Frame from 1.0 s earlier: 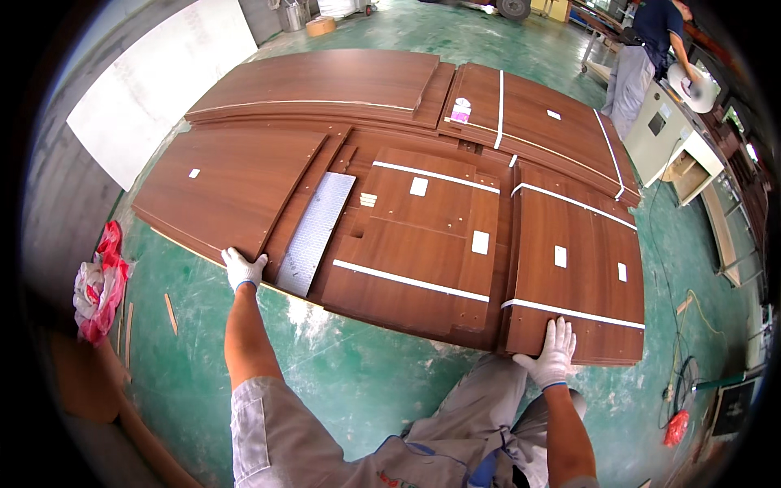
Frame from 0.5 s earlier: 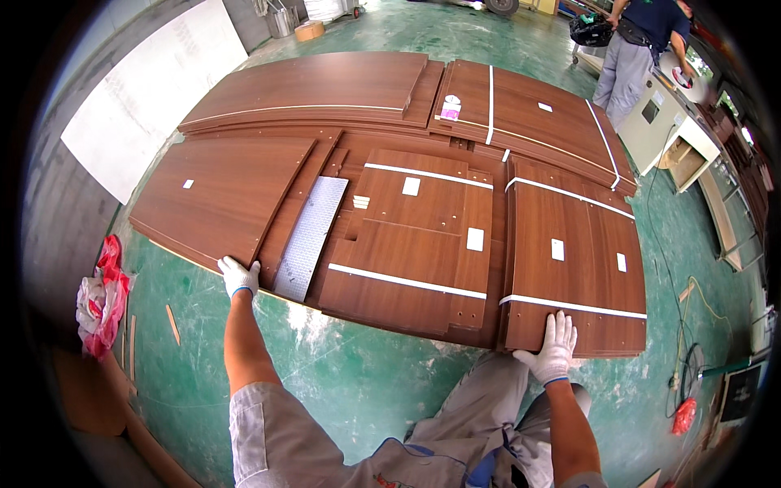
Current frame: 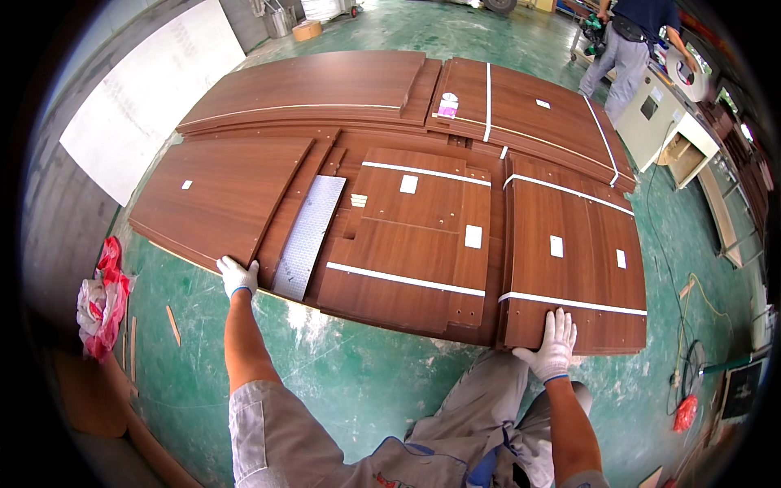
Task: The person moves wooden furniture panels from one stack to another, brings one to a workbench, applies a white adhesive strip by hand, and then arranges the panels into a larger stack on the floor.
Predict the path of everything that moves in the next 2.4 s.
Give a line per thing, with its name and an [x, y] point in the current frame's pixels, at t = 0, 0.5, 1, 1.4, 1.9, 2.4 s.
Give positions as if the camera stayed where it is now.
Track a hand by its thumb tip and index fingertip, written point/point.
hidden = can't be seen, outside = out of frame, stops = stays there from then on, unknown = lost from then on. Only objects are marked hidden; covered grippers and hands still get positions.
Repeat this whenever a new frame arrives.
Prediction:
left hand: [254, 264]/[222, 257] [247, 264]/[221, 259] [347, 290]/[329, 262] [407, 330]/[420, 282] [401, 329]/[427, 286] [398, 339]/[422, 303]
right hand: [516, 354]/[554, 312] [509, 351]/[545, 312] [499, 343]/[534, 306] [500, 350]/[529, 308] [514, 351]/[547, 318] [520, 360]/[552, 331]

